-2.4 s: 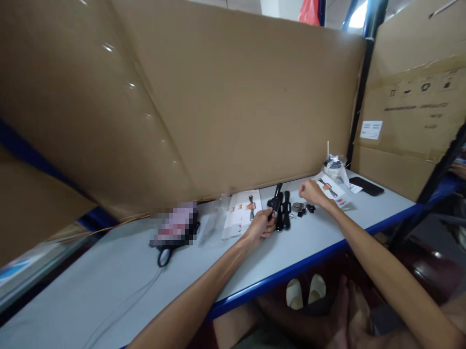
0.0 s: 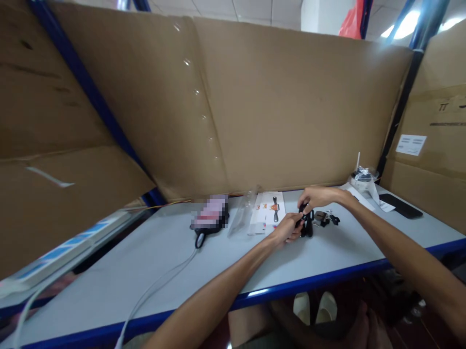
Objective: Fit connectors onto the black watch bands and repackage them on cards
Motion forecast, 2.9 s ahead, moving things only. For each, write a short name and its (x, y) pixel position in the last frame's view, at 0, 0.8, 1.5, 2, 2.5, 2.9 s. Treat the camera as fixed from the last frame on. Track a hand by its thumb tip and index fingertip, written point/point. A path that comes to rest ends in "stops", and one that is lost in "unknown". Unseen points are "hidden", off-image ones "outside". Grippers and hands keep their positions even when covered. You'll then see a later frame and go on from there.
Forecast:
black watch band: (302, 210) (291, 203) (295, 214) (295, 216) (296, 215) (298, 214)
left hand: (304, 214)/(301, 224) (287, 210)/(289, 216) (292, 214)/(291, 216) (289, 211)/(291, 216) (299, 206)/(301, 203) (317, 226)/(315, 212)
right hand: (305, 213)/(300, 211) (328, 197)/(330, 200) (328, 200)/(326, 200) (332, 199)/(330, 199) (336, 204)/(332, 204) (335, 205)/(332, 206)

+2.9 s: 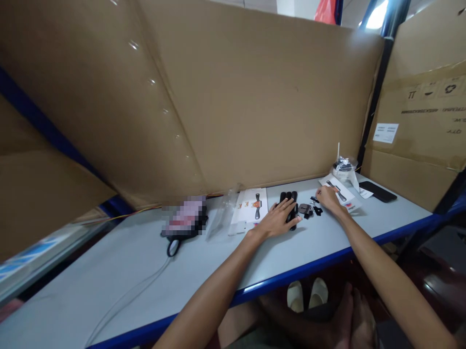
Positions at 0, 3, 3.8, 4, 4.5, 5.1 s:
white card with watch picture: (340, 193) (340, 193) (340, 193) (340, 193) (340, 197) (344, 203)
left hand: (300, 219)/(298, 205) (300, 211)/(297, 202) (299, 210)/(295, 202) (295, 208)/(295, 200) (294, 205)/(294, 198) (298, 214)/(295, 205)

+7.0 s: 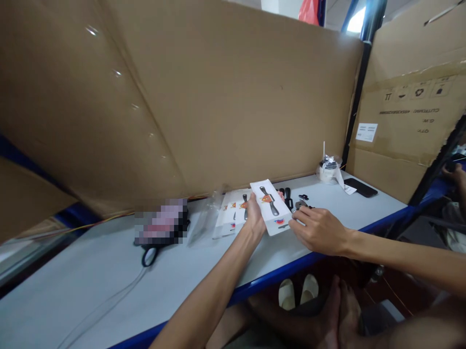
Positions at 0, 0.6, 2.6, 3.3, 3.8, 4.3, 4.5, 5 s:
white card with watch picture: (271, 206) (272, 204) (347, 239) (318, 197) stops
clear plastic blister tray: (272, 211) (272, 210) (248, 206) (261, 205) (270, 207) (268, 203) (269, 201) (243, 196)
black watch band: hidden hidden (249, 201) (260, 203) (270, 206) (270, 203) (270, 201) (298, 177)
left hand: (261, 191)/(277, 186) (258, 191)/(276, 187) (227, 193)/(244, 191) (248, 190)/(261, 187) (262, 187)/(274, 187) (259, 182)/(270, 185) (267, 185)/(273, 190) (239, 179)/(235, 180)
right hand: (295, 226)/(293, 227) (291, 223)/(291, 227) (401, 283)/(385, 276) (335, 209)/(332, 211) (270, 198)/(276, 209) (260, 198)/(272, 206) (265, 191)/(270, 200) (296, 170)/(291, 174)

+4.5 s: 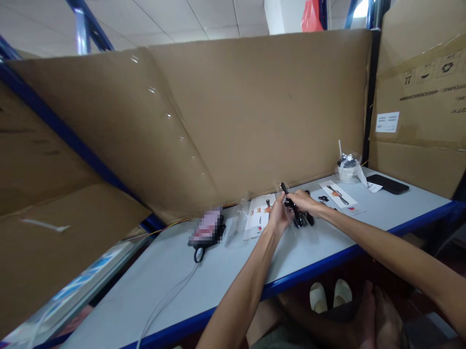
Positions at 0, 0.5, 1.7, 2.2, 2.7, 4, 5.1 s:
clear plastic blister tray: (288, 205) (266, 201) (242, 213) (239, 219) stops
black watch band: (291, 204) (315, 178) (312, 185) (297, 194) (289, 193) (304, 204) (304, 207)
left hand: (286, 189)/(292, 193) (261, 186)/(258, 187) (240, 199)/(239, 198) (301, 193)/(303, 204) unknown
right hand: (285, 195)/(290, 203) (312, 171)/(308, 176) (309, 179)/(308, 184) (297, 184)/(298, 196) (292, 190)/(295, 197) (311, 208)/(305, 209) (308, 205)/(302, 210)

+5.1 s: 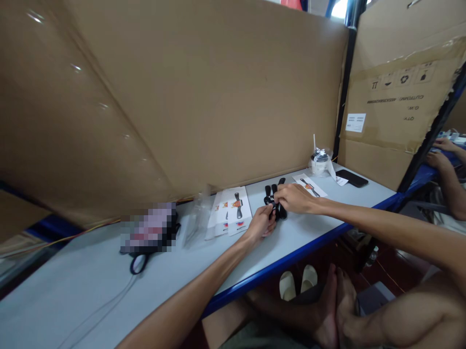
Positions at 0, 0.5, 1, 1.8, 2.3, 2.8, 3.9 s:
right hand: (280, 199)/(274, 204) (271, 198)/(271, 195) (272, 200)/(271, 197) (270, 199)/(267, 198) (271, 199)/(267, 196) (273, 201)/(273, 200) (269, 199)/(270, 199)

